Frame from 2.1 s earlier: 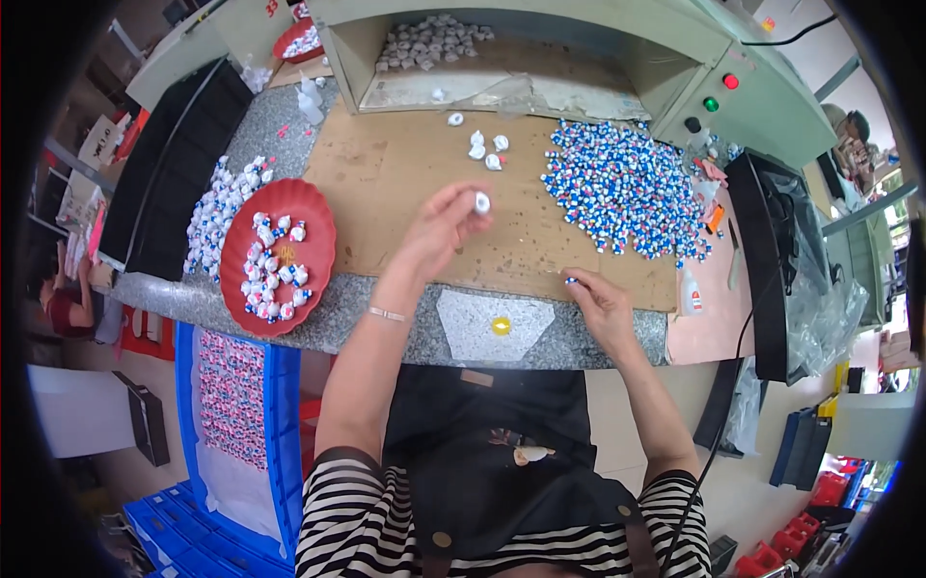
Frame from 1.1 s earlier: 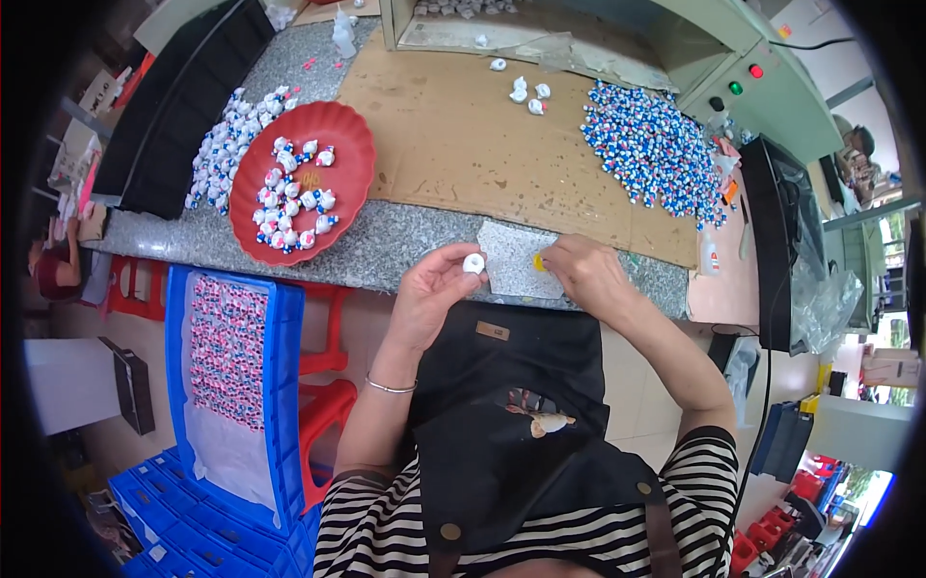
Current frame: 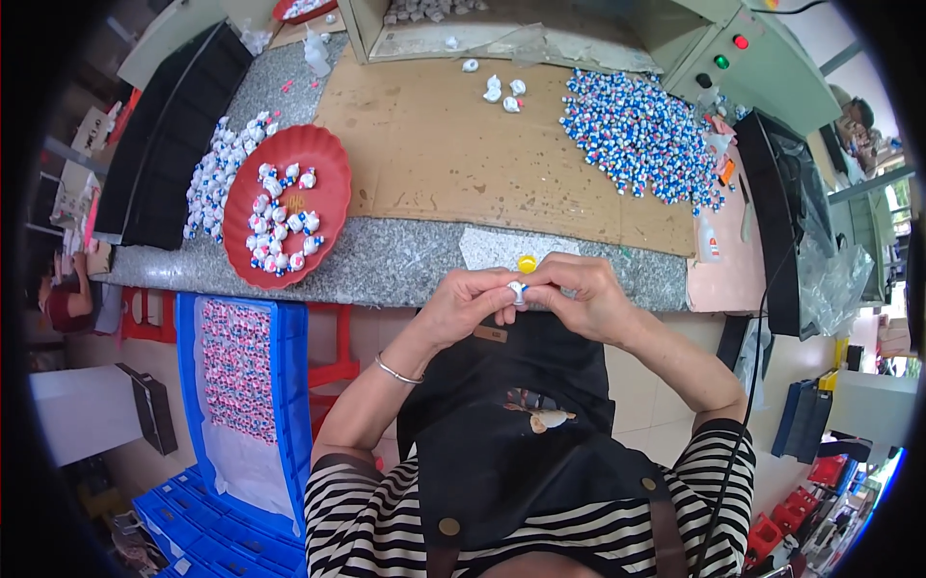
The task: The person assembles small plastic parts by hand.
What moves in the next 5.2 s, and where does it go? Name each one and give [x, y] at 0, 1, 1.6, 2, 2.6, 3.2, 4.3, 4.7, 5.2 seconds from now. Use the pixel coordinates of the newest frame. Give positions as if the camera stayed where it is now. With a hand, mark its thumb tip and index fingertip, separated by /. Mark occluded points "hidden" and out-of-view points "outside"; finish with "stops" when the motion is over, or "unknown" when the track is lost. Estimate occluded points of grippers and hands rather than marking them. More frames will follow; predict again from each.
white plastic figurine head: [492, 95] [492, 95] [469, 237] [459, 273] [471, 281] [514, 285] hidden hidden hidden
small blue figurine body: hidden hidden [589, 217] [541, 264] [533, 270] [524, 276] hidden hidden hidden
white plastic figurine head: [512, 104] [512, 104] [512, 104] [512, 104] [512, 104] [512, 104] [512, 104] [514, 109] [445, 266]
small blue figurine body: hidden hidden hidden hidden hidden hidden hidden [596, 209] [563, 246]
left hand: [513, 294]/[532, 288] [472, 104]/[476, 93] [464, 247]/[474, 218] [455, 275]/[466, 256] [480, 297]/[483, 268] [512, 295]/[511, 267] [333, 106]/[328, 84] [518, 122]/[513, 106] [446, 274]/[452, 252]
right hand: [527, 296]/[525, 288] [591, 181]/[583, 170] [591, 221]/[591, 213] [549, 270]/[549, 262] [536, 270]/[535, 265] [534, 280]/[528, 272] [608, 188]/[611, 185] [601, 212]/[598, 202] [570, 251]/[568, 242]

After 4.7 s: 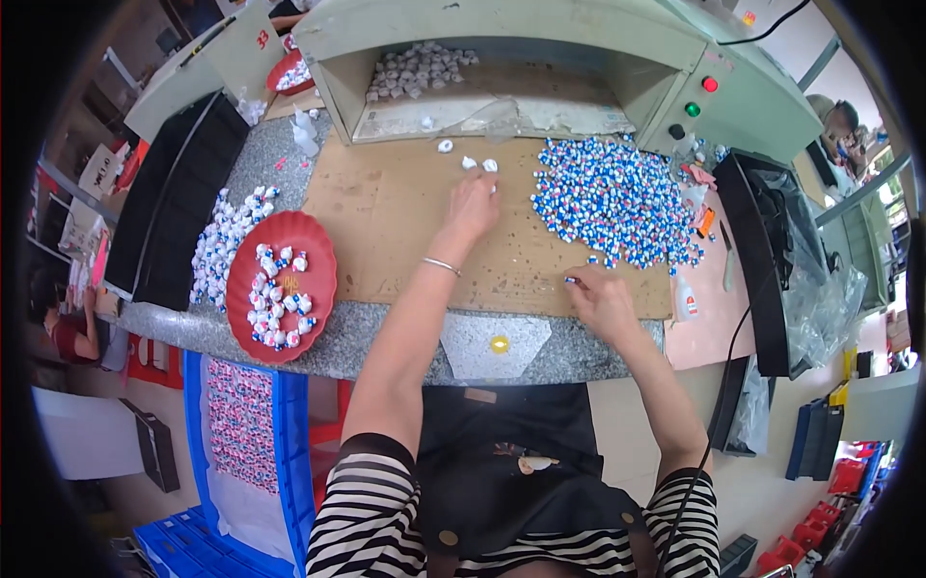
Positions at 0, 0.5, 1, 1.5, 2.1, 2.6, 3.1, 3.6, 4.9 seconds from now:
white plastic figurine head: [491, 186] [424, 347] [445, 361] [492, 366] [419, 278] hidden hidden hidden hidden
small blue figurine body: [572, 280] [537, 321] [522, 339] [506, 359] [433, 274] hidden hidden hidden hidden
white plastic figurine head: [469, 163] [469, 163] [469, 163] [469, 163] [469, 163] [469, 163] [474, 213] [427, 343] [483, 367]
small blue figurine body: hidden hidden hidden hidden hidden hidden [601, 284] [512, 345] [495, 365]
left hand: [496, 197]/[491, 181] [426, 352]/[432, 332] [453, 374]/[448, 348] [492, 374]/[494, 349] [415, 289]/[423, 273] [401, 177]/[402, 170] [473, 215]/[477, 199] [428, 354]/[432, 326] [482, 366]/[500, 351]
right hand: [577, 283]/[573, 273] [544, 325]/[543, 316] [515, 348]/[510, 341] [512, 364]/[507, 355] [537, 317]/[536, 303] [601, 271]/[599, 267] [604, 289]/[601, 278] [521, 349]/[518, 341] [498, 370]/[493, 362]

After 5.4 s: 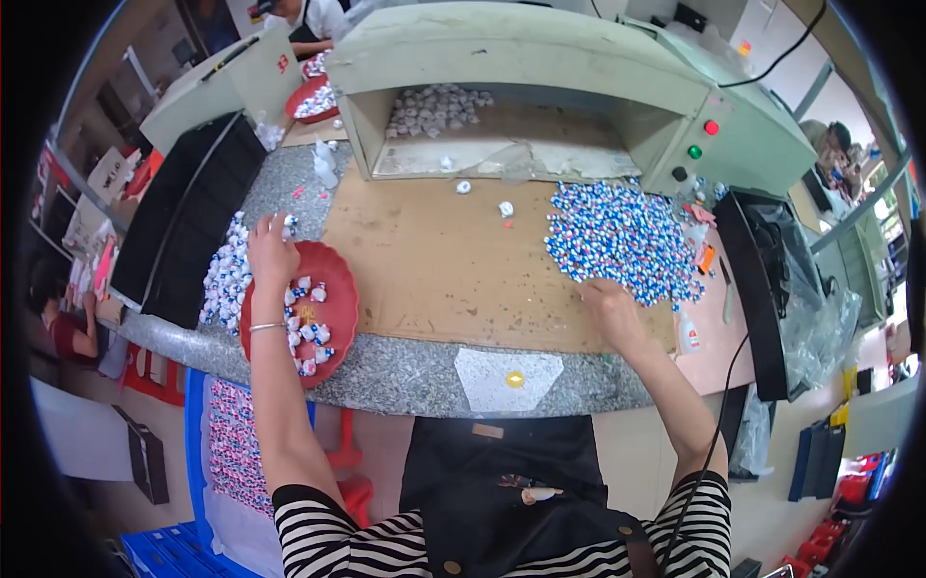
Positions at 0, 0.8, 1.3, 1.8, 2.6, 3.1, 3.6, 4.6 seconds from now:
white plastic figurine head: [463, 186] [468, 287] [448, 395] [475, 389] [500, 391] [450, 343] hidden hidden
small blue figurine body: hidden [573, 332] hidden hidden [515, 383] [464, 342] hidden hidden
white plastic figurine head: [506, 210] [506, 210] [506, 210] [506, 210] [506, 210] [506, 210] [506, 210] [438, 384]
small blue figurine body: hidden hidden hidden hidden hidden hidden [614, 307] [525, 384]
left hand: [291, 236]/[288, 214] [474, 292]/[475, 274] [444, 395]/[451, 376] [476, 395]/[485, 372] [498, 397]/[506, 374] [441, 344]/[450, 328] [355, 212]/[354, 192] [441, 394]/[439, 366]
right hand: [591, 302]/[585, 294] [579, 341]/[577, 333] [525, 381]/[519, 374] [525, 381]/[522, 374] [518, 389]/[514, 381] [505, 365]/[500, 351] [618, 310]/[619, 305] [534, 386]/[530, 380]

